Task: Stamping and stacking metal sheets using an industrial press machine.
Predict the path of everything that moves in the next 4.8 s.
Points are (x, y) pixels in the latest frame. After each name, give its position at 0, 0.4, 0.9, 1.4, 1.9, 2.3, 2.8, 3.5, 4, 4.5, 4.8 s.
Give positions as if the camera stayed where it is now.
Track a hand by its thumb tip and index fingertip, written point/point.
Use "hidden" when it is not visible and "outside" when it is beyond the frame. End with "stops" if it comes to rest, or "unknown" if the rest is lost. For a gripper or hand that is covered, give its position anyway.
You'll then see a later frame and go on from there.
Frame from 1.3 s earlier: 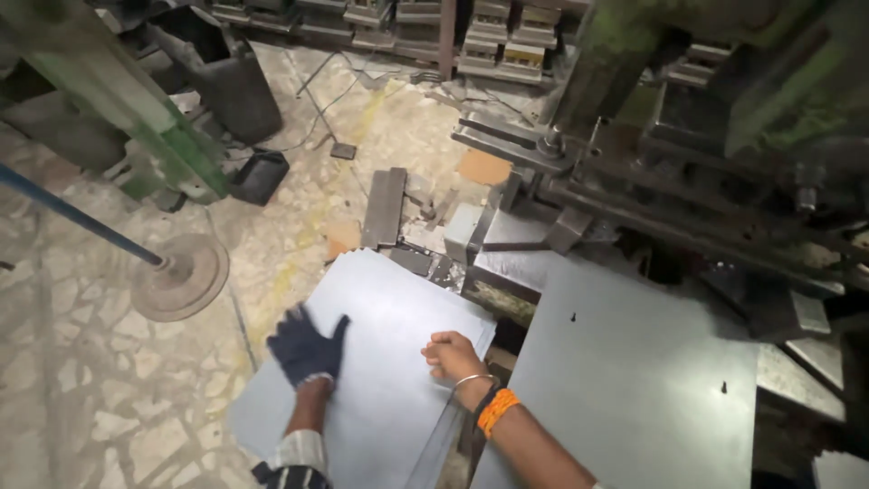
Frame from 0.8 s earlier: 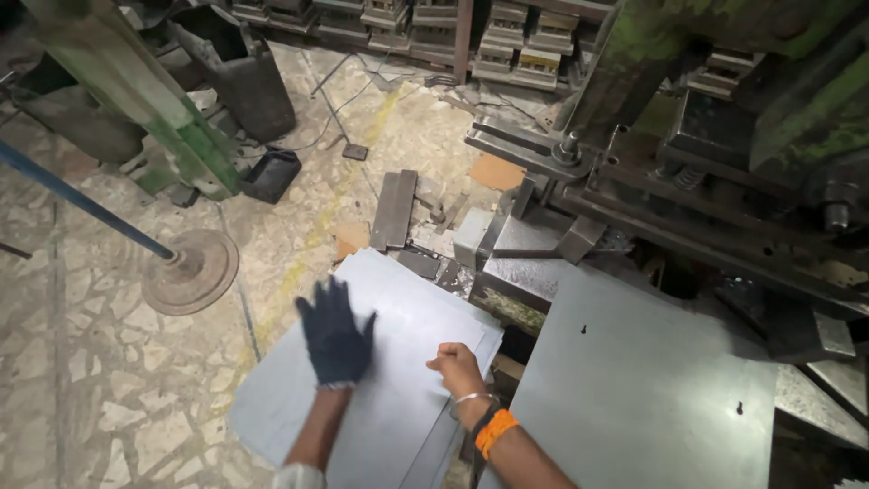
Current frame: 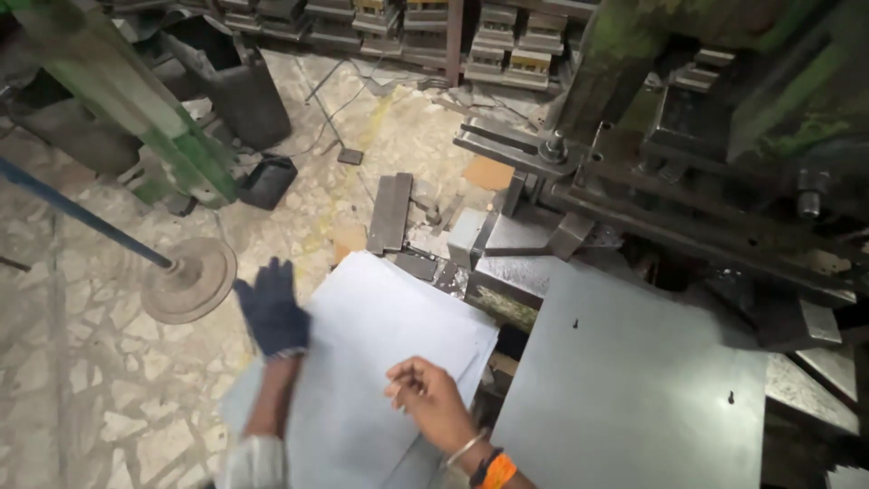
grey metal sheet: (356, 383) (332, 385) (355, 336) (658, 369) (671, 289) (661, 297) (657, 303) (641, 390) (626, 410) stops
grey metal sheet: hidden hidden hidden (417, 341) (417, 341) (417, 341) (417, 341) (417, 341) (417, 341) (323, 373) (409, 349)
left hand: (292, 297)/(290, 269) (298, 306)/(258, 319) (265, 266)/(263, 282) (541, 336)/(552, 312) (590, 242)/(563, 227) (585, 239)/(563, 229) (579, 239)/(561, 229) (549, 352)/(540, 321) (382, 310)/(348, 283) (295, 282)/(276, 301) (322, 257)/(313, 278)
right hand: (397, 392)/(390, 381) (407, 404)/(402, 396) (451, 373)/(453, 359) (783, 413)/(779, 377) (784, 303)/(790, 288) (764, 310)/(767, 301) (764, 303)/(765, 294) (749, 442)/(770, 404) (537, 375)/(537, 338) (436, 369)/(436, 344) (497, 372)/(506, 356)

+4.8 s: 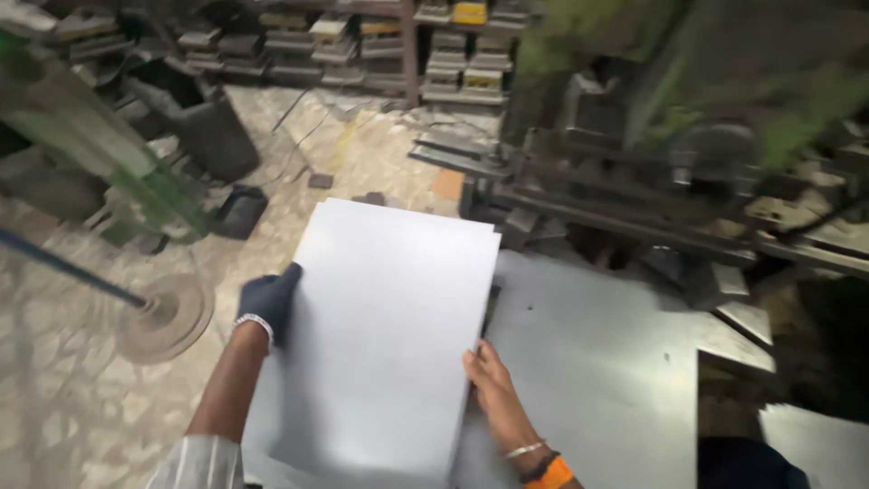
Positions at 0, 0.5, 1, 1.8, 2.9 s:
grey metal sheet: (380, 340) (631, 319) (634, 266) (633, 288) (605, 389)
left hand: (297, 270)/(291, 291) (525, 308)/(515, 288) (553, 228)/(532, 227) (546, 235)/(524, 229) (517, 369)/(504, 342)
right hand: (469, 360)/(479, 347) (711, 333)/(713, 316) (707, 268)/(709, 263) (701, 268)/(704, 259) (527, 340)/(528, 314)

